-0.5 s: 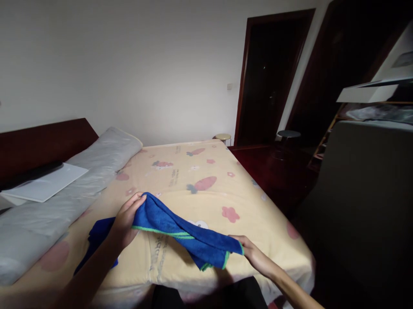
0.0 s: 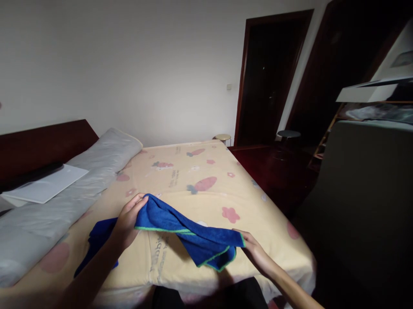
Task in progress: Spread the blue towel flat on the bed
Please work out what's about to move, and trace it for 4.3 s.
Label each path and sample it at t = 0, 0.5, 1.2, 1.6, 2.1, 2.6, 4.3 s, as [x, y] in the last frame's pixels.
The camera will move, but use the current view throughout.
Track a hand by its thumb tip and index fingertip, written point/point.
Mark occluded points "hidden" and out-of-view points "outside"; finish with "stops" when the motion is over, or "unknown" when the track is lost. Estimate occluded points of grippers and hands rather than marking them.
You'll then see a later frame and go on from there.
blue towel with green trim: [188, 235] [193, 234] [183, 243] [201, 251] [203, 255] [204, 270] [201, 254]
left hand: [148, 196]/[151, 198] [152, 197]/[151, 199] [182, 210]/[178, 212] [199, 228]/[199, 214] [194, 223]/[193, 226] [160, 250]/[169, 246] [120, 223]/[125, 222]
right hand: [233, 239]/[237, 245] [238, 234]/[241, 238] [216, 246]/[210, 239] [201, 242]/[205, 250] [214, 228]/[215, 241] [239, 257]/[236, 255] [273, 210]/[275, 215]

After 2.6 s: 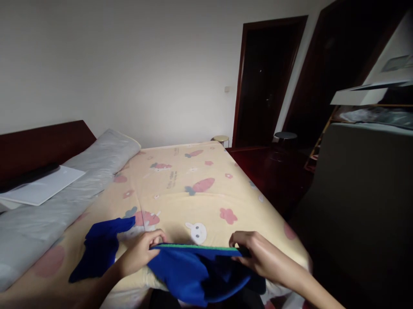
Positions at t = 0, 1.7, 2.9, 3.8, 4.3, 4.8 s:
blue towel with green trim: [200, 271] [198, 257] [199, 224] [199, 230] [199, 233] [199, 233]
left hand: [156, 252]/[165, 248] [116, 225]/[121, 223] [133, 263]/[147, 254] [136, 274]/[147, 266] [136, 279]/[147, 271] [156, 265]/[159, 264]
right hand: [235, 258]/[232, 255] [268, 211]/[270, 216] [261, 239]/[257, 243] [267, 256]/[265, 261] [270, 262]/[267, 265] [259, 250]/[255, 250]

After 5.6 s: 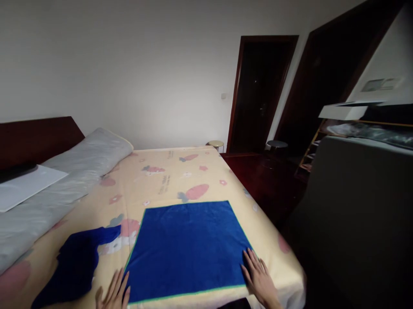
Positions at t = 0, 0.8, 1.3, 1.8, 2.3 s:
right hand: [240, 267]/[242, 251] [241, 258]/[244, 245] [193, 251]/[192, 237] [210, 242]/[211, 229] [226, 226]/[229, 216]

